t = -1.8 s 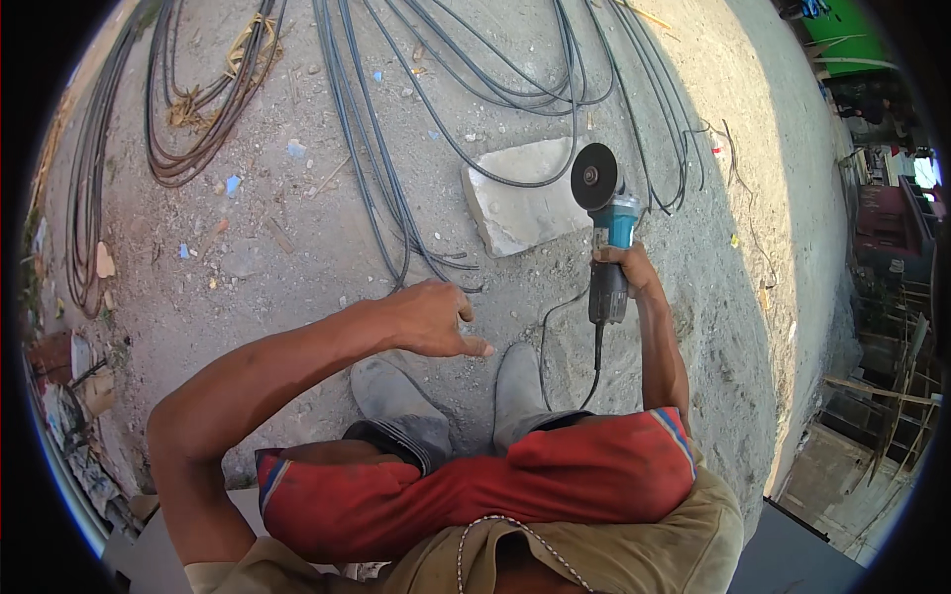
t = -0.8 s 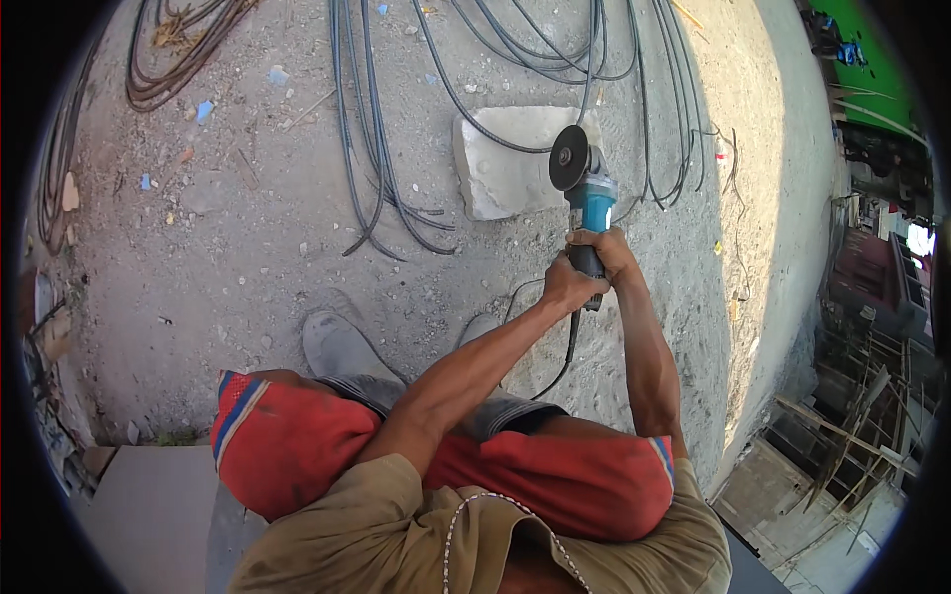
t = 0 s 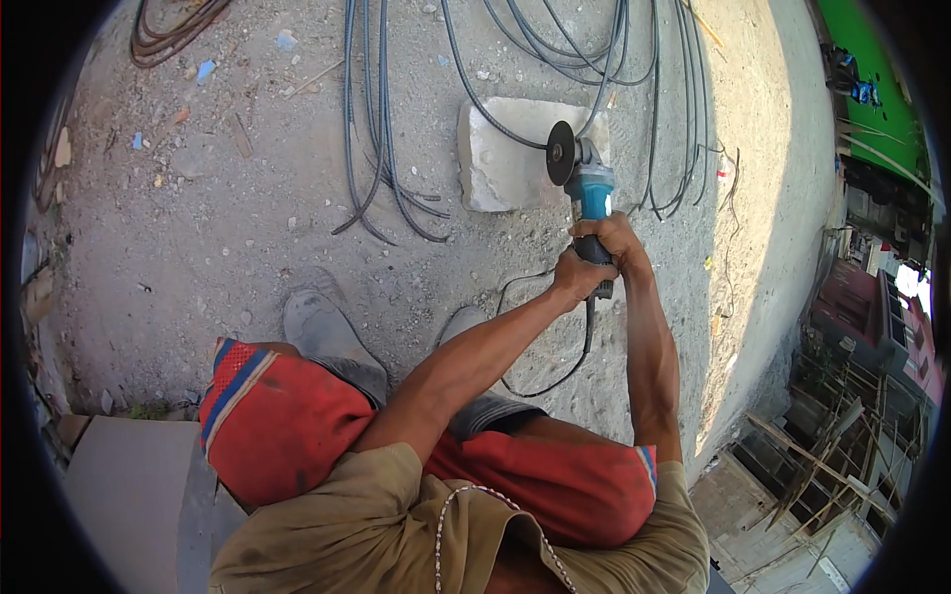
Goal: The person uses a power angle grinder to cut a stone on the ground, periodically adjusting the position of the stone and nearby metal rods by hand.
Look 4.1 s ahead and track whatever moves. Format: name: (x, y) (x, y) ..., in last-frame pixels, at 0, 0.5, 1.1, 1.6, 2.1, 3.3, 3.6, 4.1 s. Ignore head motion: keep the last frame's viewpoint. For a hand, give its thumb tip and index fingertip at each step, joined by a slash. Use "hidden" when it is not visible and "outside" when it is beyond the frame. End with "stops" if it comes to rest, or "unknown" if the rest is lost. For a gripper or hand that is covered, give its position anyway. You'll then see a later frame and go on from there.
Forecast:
teal angle grinder: (588, 195) (588, 195) (589, 179) (589, 186) (590, 190) (653, 379) (658, 391) (648, 382)
bent steel rebar rod: (481, 110) (481, 110) (481, 110) (481, 110) (481, 110) (456, 80) (471, 101) (422, 134)
left hand: (612, 274)/(602, 260) (615, 274)/(606, 262) (618, 257)/(607, 249) (620, 265)/(611, 257) (624, 269)/(614, 263) (449, 81)/(417, 66) (431, 53)/(394, 53) (401, 77)/(383, 77)
right hand: (575, 230)/(580, 233) (576, 229)/(582, 234) (578, 211)/(580, 213) (579, 224)/(584, 224) (578, 227)/(584, 225) (632, 387)/(630, 372) stops

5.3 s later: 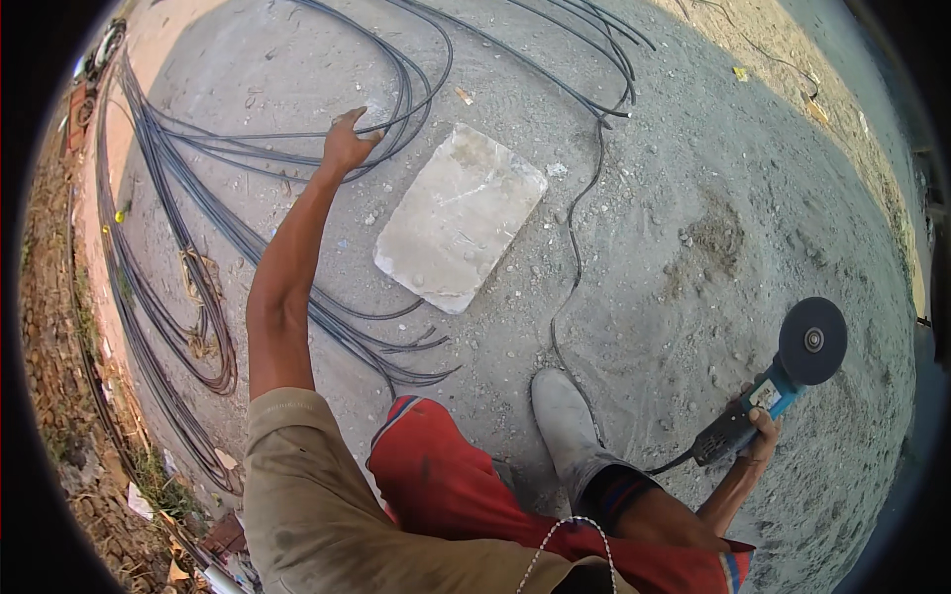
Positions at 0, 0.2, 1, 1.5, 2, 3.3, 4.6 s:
teal angle grinder: (773, 386) (773, 375) (764, 323) (746, 336) (754, 303) (539, 191) (553, 195)
bent steel rebar rod: (361, 131) (395, 127) (335, 252) (342, 234) (428, 239) (408, 259) (408, 259)
left hand: (384, 129)/(365, 108) (426, 125)/(397, 119) (353, 239)/(335, 257) (333, 233)/(315, 255) (446, 254)/(427, 229) (436, 437)/(428, 452) (446, 439)/(435, 451)
right hand: (754, 412)/(760, 378) (753, 399)/(757, 366) (743, 355)/(746, 322) (715, 374)/(723, 344) (731, 332)/(728, 302) (558, 233)/(573, 219) (578, 237)/(586, 227)

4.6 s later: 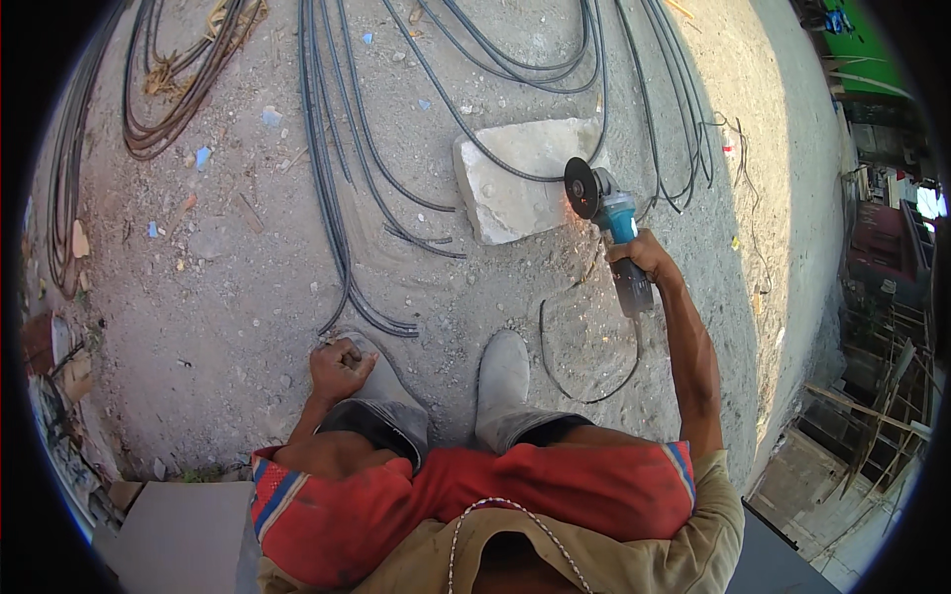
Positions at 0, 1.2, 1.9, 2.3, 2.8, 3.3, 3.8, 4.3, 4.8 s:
teal angle grinder: (615, 217) (612, 210) (757, 410) (700, 305) (673, 248) (691, 264) (640, 211) (612, 201) (612, 197)
left hand: (373, 357)/(354, 364) (371, 358)/(351, 366) (323, 224)/(305, 248) (245, 169)/(242, 212) unknown
right hand: (611, 256)/(617, 254) (609, 251)/(614, 247) (734, 406)/(740, 398) (676, 336)/(680, 329) (657, 287)/(653, 282) (664, 295)/(662, 292) (629, 248)/(630, 244) (610, 234)/(612, 232) (612, 233)/(615, 229)

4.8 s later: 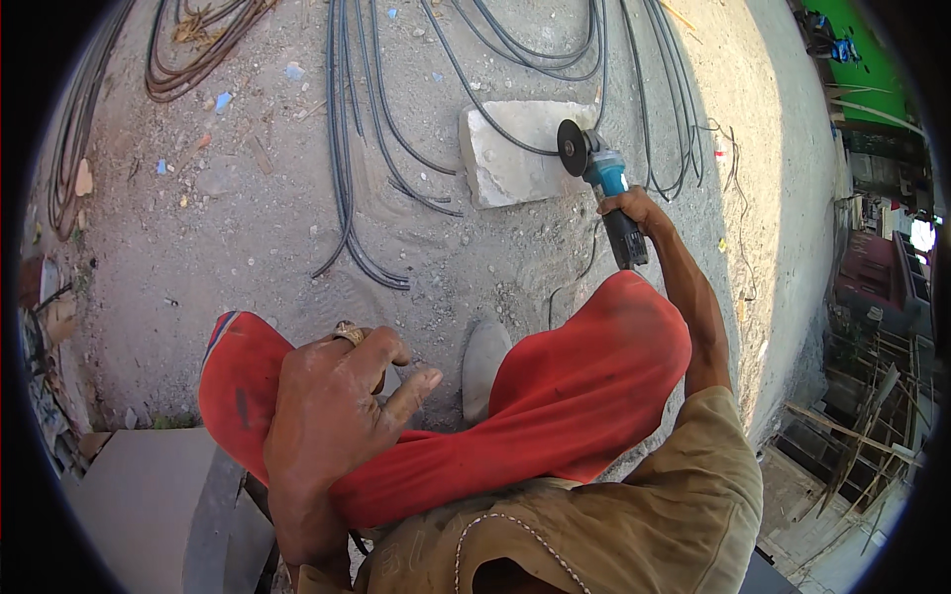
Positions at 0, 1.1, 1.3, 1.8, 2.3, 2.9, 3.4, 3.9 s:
left hand: (426, 382)/(389, 367) (410, 396)/(379, 383) (408, 396)/(377, 384) (409, 409)/(378, 394) (405, 404)/(378, 389) stops

